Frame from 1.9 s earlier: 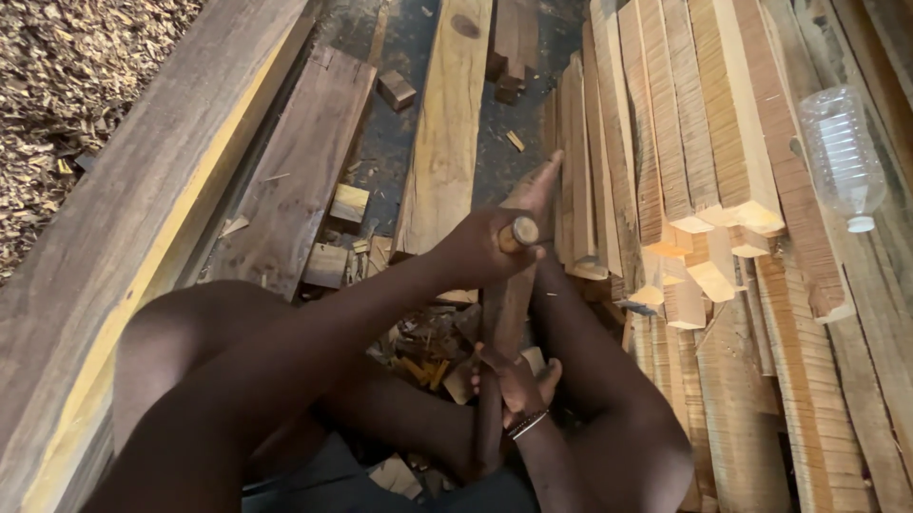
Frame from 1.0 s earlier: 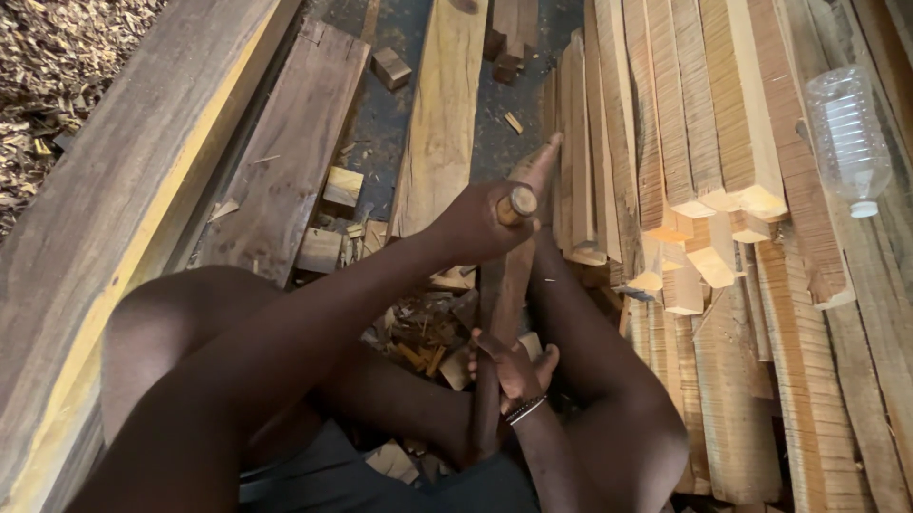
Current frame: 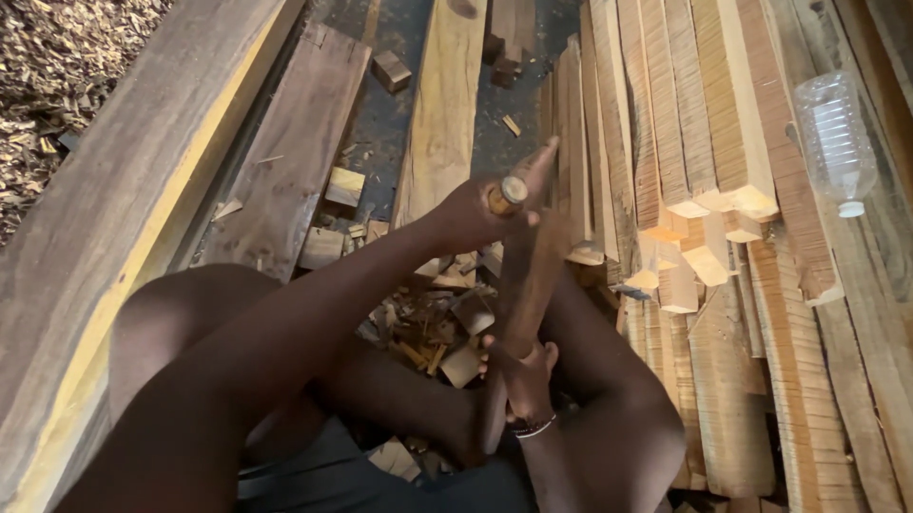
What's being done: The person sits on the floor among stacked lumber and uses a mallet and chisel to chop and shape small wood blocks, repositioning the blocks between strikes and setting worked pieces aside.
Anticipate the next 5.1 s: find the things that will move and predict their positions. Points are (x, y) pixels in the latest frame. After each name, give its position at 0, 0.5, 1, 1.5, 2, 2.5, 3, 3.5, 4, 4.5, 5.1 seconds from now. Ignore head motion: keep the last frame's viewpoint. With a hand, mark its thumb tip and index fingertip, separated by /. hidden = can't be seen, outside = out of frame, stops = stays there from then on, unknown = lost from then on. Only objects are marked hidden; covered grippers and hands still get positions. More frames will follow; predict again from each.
wooden-handled chisel: (505, 197) (512, 209) (508, 201) (507, 209) (495, 208) (493, 200) (497, 189) (506, 213) (517, 242) (501, 223) (502, 213)
club-shaped wooden mallet: (525, 306) (777, 249) (717, 176) (686, 173) (693, 175) (591, 204) (822, 297) (564, 218) (570, 227) (580, 210) (663, 190)
left hand: (534, 224)/(522, 210) (535, 236)/(526, 223) (526, 228)/(520, 219) (525, 235)/(519, 227) (514, 235)/(503, 228) (514, 215)/(508, 201) (513, 216)/(503, 213) (534, 238)/(536, 227) (537, 240)/(542, 227) (523, 237)/(517, 231) (519, 234)/(511, 228)
right hand: (489, 340)/(492, 340) (625, 291)/(635, 286) (647, 242)/(697, 235) (647, 239)/(686, 234) (626, 242)/(652, 240) (591, 267)/(625, 255) (659, 311)/(724, 293) (605, 272)/(639, 257) (607, 291)/(634, 270) (600, 280)/(651, 261) (629, 258)/(643, 258)

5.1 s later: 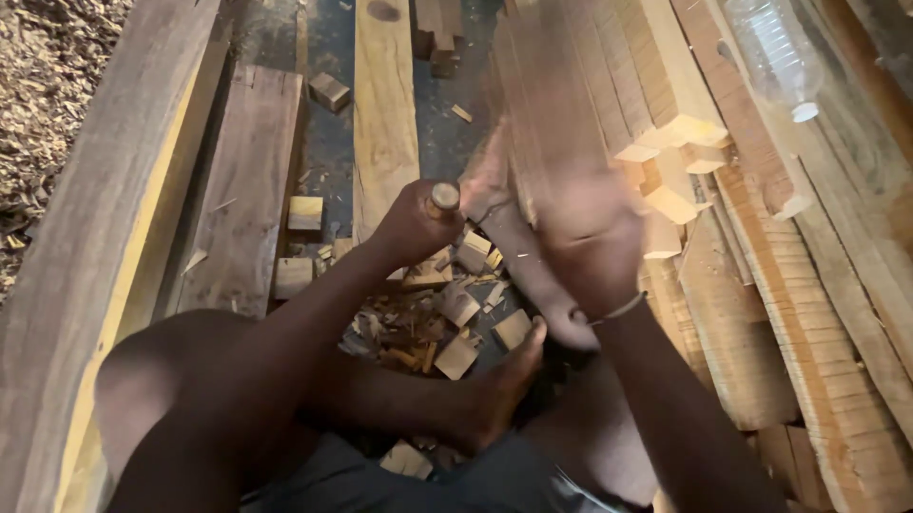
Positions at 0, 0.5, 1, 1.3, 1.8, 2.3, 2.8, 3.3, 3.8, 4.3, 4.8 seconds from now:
wooden-handled chisel: (439, 202) (434, 202) (431, 217) (481, 263) (424, 197) (450, 211) (442, 214) (435, 216) (416, 229) stops
club-shaped wooden mallet: (564, 135) (720, 127) (549, 146) (521, 229) (535, 262) (556, 168) (471, 204) (476, 169) (464, 207) (460, 314) (467, 329)
left hand: (462, 218)/(453, 214) (457, 221)/(452, 217) (459, 235)/(458, 224) (487, 268)/(492, 255) (455, 215)/(438, 215) (463, 228)/(464, 224) (456, 224)/(449, 224) (456, 227)/(451, 223) (447, 241)/(443, 234) (432, 253)/(433, 243) (434, 252)/(430, 247)
right hand: (554, 210)/(567, 207) (611, 173)/(611, 173) (536, 221)/(573, 202) (501, 296)/(526, 261) (498, 307)/(507, 298) (530, 246)/(565, 224) (525, 254)/(546, 218) (525, 224)/(554, 204) (508, 229)/(523, 215) (457, 200)/(474, 188) (831, 284)/(674, 262)

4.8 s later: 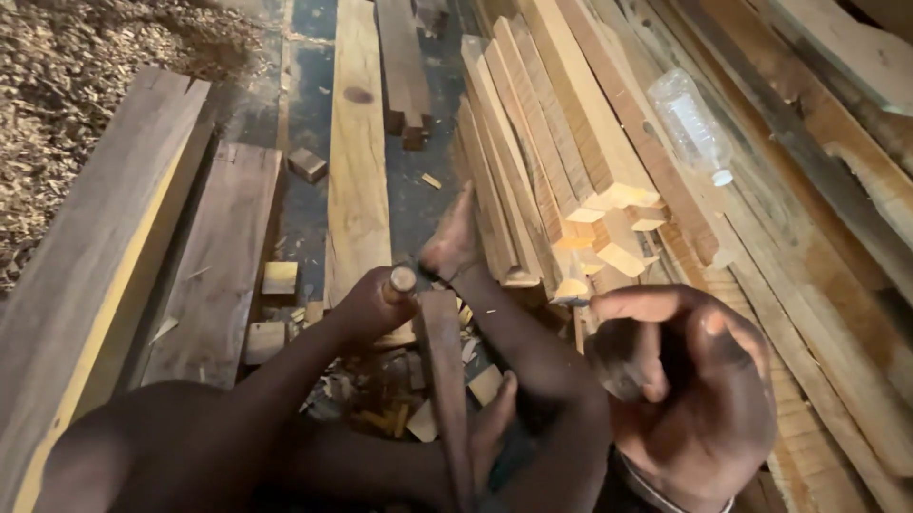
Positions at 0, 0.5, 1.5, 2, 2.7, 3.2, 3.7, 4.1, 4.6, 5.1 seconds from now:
wooden-handled chisel: (398, 285) (399, 291) (403, 282) (400, 282) (355, 245) (415, 268) (397, 258) (380, 250) (396, 264) (401, 262)
club-shaped wooden mallet: (448, 382) (448, 382) (465, 353) (436, 253) (490, 296) (508, 211) (437, 257) (513, 339) (520, 326) (513, 322)
left hand: (412, 307)/(408, 302) (415, 312)/(417, 304) (418, 301)/(415, 296) (421, 291)/(421, 285) (382, 241)/(381, 265) (427, 283)/(423, 281) (425, 280)/(425, 278) (414, 268)/(405, 270) (416, 279)/(411, 276) (422, 280)/(413, 275)
right hand: (730, 327)/(611, 313) (544, 288)/(518, 290) (482, 383)/(477, 355) (500, 295)/(514, 268) (484, 342)/(504, 294) (499, 275)/(499, 267) (471, 296)/(490, 257) (491, 376)/(493, 360) (476, 381)/(497, 384) (467, 376)/(478, 358)

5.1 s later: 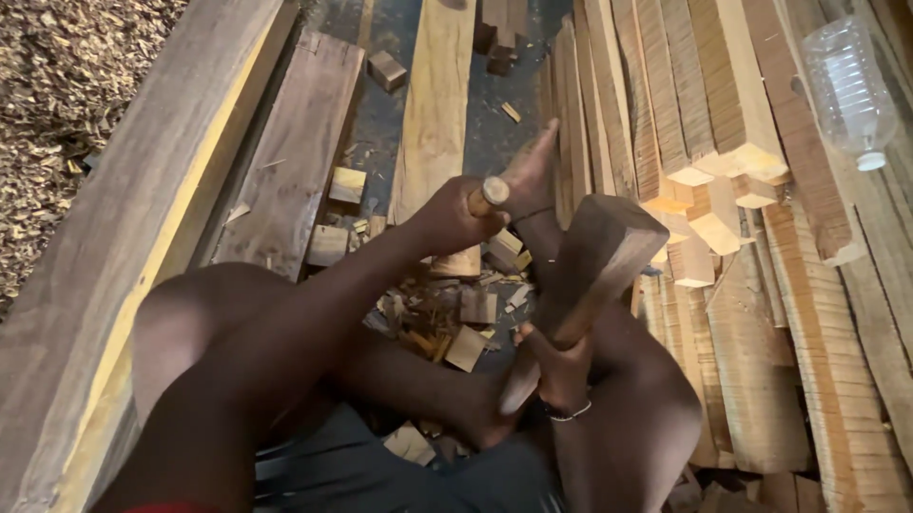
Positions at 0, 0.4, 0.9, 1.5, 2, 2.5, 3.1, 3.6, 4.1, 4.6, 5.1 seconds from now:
wooden-handled chisel: (486, 198) (487, 199) (485, 193) (484, 201) (461, 188) (407, 176) (378, 168) (384, 168) (397, 164) (402, 182) (416, 177)
club-shaped wooden mallet: (582, 285) (626, 282) (676, 190) (807, 212) (625, 208) (503, 330) (476, 329) (479, 327) (476, 334) (507, 305) (632, 102)
left hand: (504, 221)/(495, 214) (505, 219)/(496, 214) (500, 218)/(498, 212) (498, 223)/(493, 224) (487, 210)/(483, 206) (439, 196)/(422, 190) (419, 171)/(404, 180) (424, 172)/(409, 182) (434, 173)/(419, 183) (438, 186)/(419, 197) (445, 185)/(430, 190)
right hand: (525, 328)/(538, 312) (547, 316)/(554, 312) (587, 252)/(629, 220) (617, 288)/(637, 263) (572, 269)/(613, 239) (489, 350)/(503, 331) (457, 346)/(461, 347) (458, 344)/(463, 335) (460, 340)/(469, 327) (529, 233)/(559, 203) (542, 206)/(585, 157)

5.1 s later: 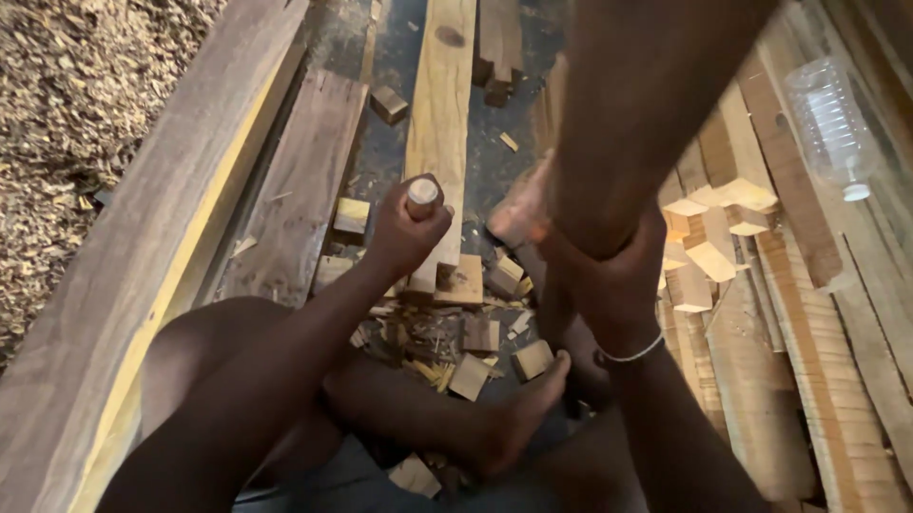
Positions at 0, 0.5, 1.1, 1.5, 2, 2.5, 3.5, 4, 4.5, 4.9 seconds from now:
wooden-handled chisel: (421, 200) (418, 199) (426, 198) (424, 197) (438, 205) (429, 199) (427, 201) (424, 211) (395, 214) (404, 227)
club-shaped wooden mallet: (628, 128) (691, 123) (668, 104) (670, 78) (680, 75) (698, 91) (720, 119) (544, 108) (510, 307) (514, 276)
left hand: (449, 207)/(434, 212) (447, 208)/(432, 211) (449, 206)/(436, 208) (446, 208)/(435, 206) (458, 216)/(452, 213) (451, 208)/(440, 201) (450, 217)/(441, 214) (447, 222)/(439, 218) (431, 215)/(417, 221) (439, 228)/(423, 236)
right hand: (544, 227)/(585, 180) (577, 195)/(583, 189) (549, 179)/(595, 141) (558, 181)/(590, 153) (563, 170)/(608, 125) (583, 167)/(618, 151) (558, 169)/(580, 166) (506, 213)/(526, 197) (476, 356)/(495, 327) (476, 346)/(505, 303)

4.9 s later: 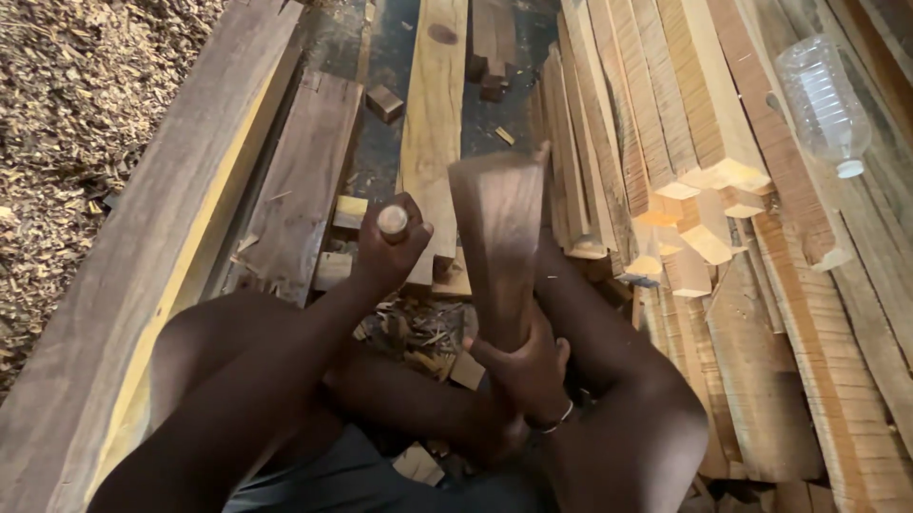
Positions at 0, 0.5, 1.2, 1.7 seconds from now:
club-shaped wooden mallet: (504, 271) (433, 204) (440, 184) (456, 202)
left hand: (427, 225)/(411, 234) (425, 214)/(424, 207) (434, 210)/(423, 208) (441, 213)/(434, 211)
right hand: (467, 342)/(497, 298) (497, 250)/(503, 196) (505, 224)/(512, 197) (504, 251)/(515, 216)

